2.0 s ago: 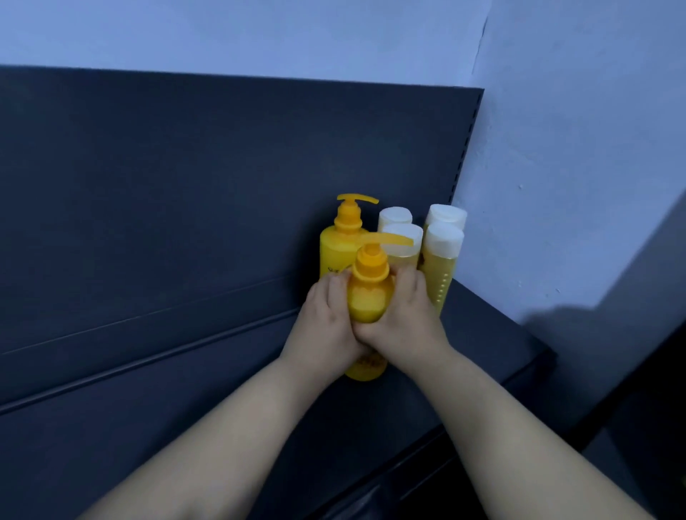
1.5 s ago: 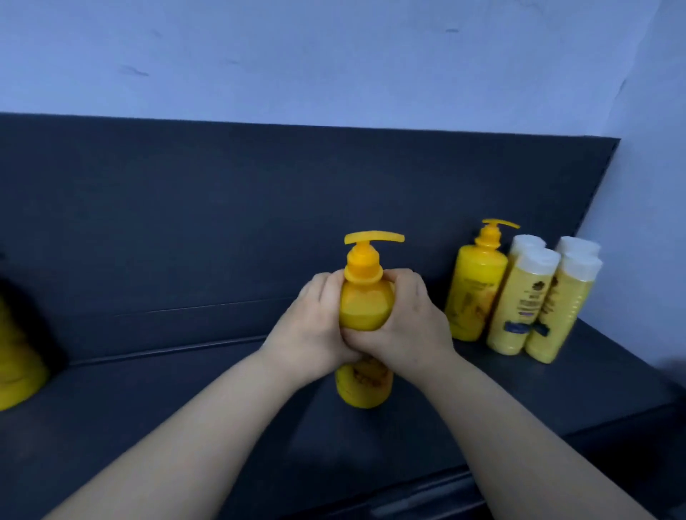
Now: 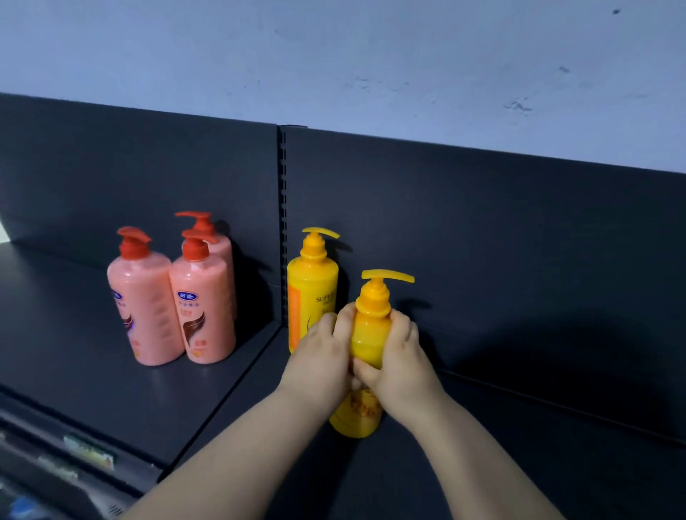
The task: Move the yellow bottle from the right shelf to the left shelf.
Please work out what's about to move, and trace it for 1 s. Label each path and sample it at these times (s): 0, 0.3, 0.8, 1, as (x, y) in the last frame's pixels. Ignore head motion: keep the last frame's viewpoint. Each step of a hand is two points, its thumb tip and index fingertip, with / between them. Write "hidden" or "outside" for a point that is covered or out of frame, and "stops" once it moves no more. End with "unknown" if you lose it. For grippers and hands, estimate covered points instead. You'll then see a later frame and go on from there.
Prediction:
yellow pump bottle: (366, 359) (363, 334) (359, 312) (355, 311)
left hand: (362, 366)/(354, 293) (359, 338)/(352, 274) (356, 317)/(350, 258) (355, 317)/(357, 265)
right hand: (349, 357)/(384, 303) (346, 333)/(383, 286) (349, 311)/(380, 268) (351, 310)/(392, 270)

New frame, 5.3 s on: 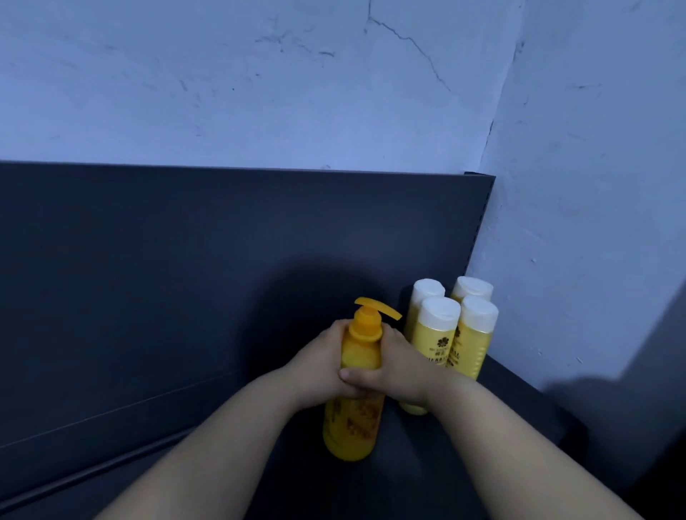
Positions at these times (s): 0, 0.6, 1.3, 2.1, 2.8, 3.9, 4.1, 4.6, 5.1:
yellow pump bottle: (357, 388) (339, 416) outside hidden hidden hidden hidden hidden hidden
left hand: (374, 396)/(363, 324) (350, 444)/(346, 374) unknown
right hand: (334, 376)/(359, 326) (304, 436)/(331, 369) unknown

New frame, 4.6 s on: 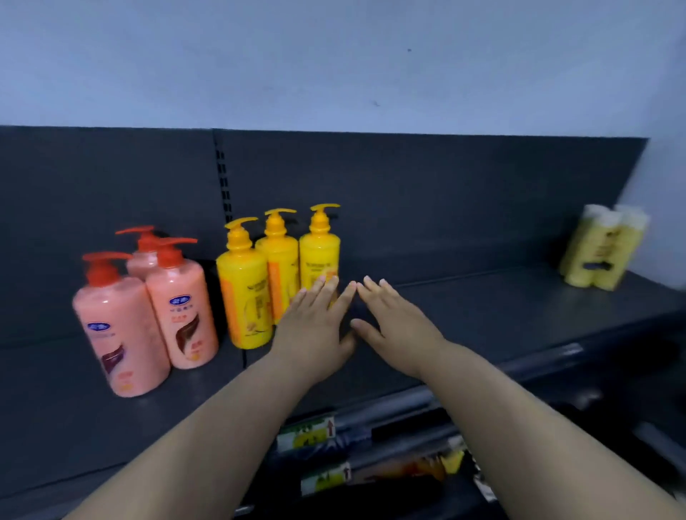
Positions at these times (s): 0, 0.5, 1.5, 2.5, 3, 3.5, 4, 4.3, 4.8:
yellow pump bottle with orange nozzle: hidden outside outside outside outside outside (661, 350) (445, 358) (358, 325)
left hand: (358, 324)/(354, 274) (578, 381)/(578, 320) outside outside outside outside outside/(630, 303) (486, 409)/(419, 316) (382, 362)/(328, 288)
right hand: (351, 318)/(356, 277) (578, 362)/(589, 318) outside outside outside outside outside (438, 390)/(464, 300) (349, 343)/(368, 282)

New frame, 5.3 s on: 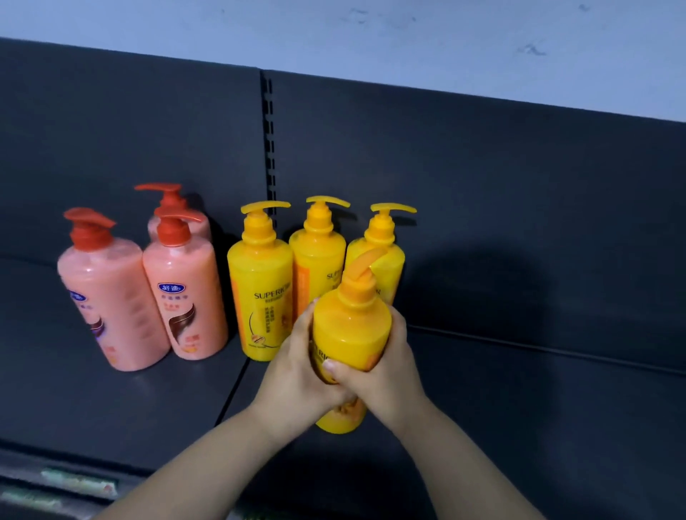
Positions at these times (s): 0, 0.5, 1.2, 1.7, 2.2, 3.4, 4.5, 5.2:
yellow pump bottle with orange nozzle: (349, 343) (356, 316) (348, 325) (358, 309) stops
left hand: (362, 383)/(324, 298) (361, 351)/(330, 283) (316, 397)/(328, 330) outside/(324, 432) outside unknown
right hand: (322, 369)/(368, 297) (327, 333)/(382, 281) (323, 380)/(358, 333) outside/(367, 463) outside unknown

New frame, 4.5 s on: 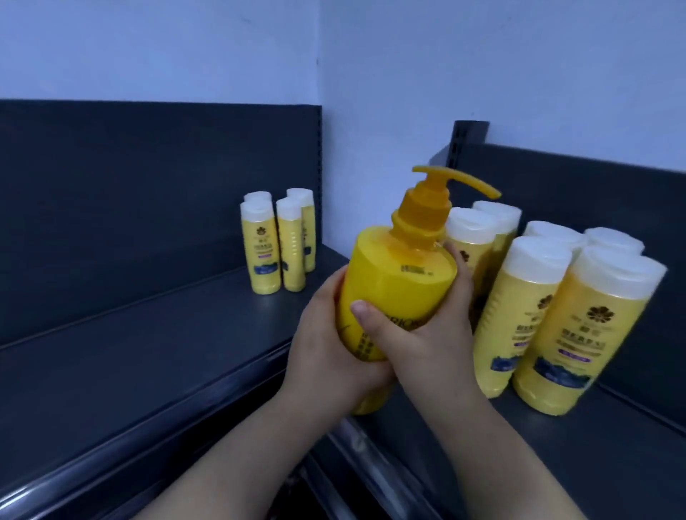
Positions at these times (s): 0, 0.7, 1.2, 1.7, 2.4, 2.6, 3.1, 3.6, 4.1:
yellow pump bottle: (394, 298) outside hidden hidden outside outside outside outside hidden
left hand: (417, 359)/(364, 266) outside unknown

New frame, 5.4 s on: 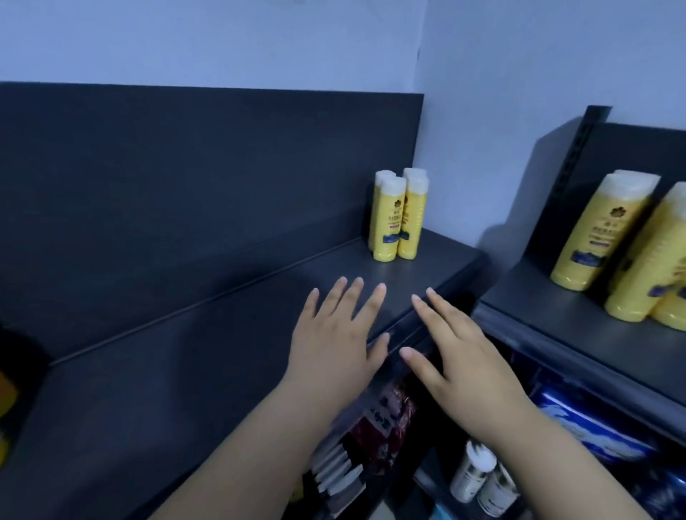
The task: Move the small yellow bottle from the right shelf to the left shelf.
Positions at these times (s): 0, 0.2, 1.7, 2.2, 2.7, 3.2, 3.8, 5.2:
small yellow bottle with white cap: (388, 219) (388, 219) (391, 220) (386, 221) (298, 252) (135, 326) (110, 330) (68, 270)
small yellow bottle with white cap: (413, 218) (413, 218) (414, 212) (412, 215) (339, 231) (194, 301) (171, 300) (154, 293)
left hand: (383, 335)/(374, 292) (385, 281)/(378, 247) (405, 193)/(393, 182) (401, 206)/(384, 189) (321, 229)/(294, 210) (160, 283)/(124, 260) (122, 292)/(66, 255) (192, 228)/(180, 184)
right hand: (401, 347)/(412, 286) (401, 281)/(413, 232) (411, 185)/(417, 174) (401, 200)/(406, 181) (324, 212)/(326, 181) (166, 291)/(156, 239) (153, 287)/(133, 241) (219, 222)/(226, 179)

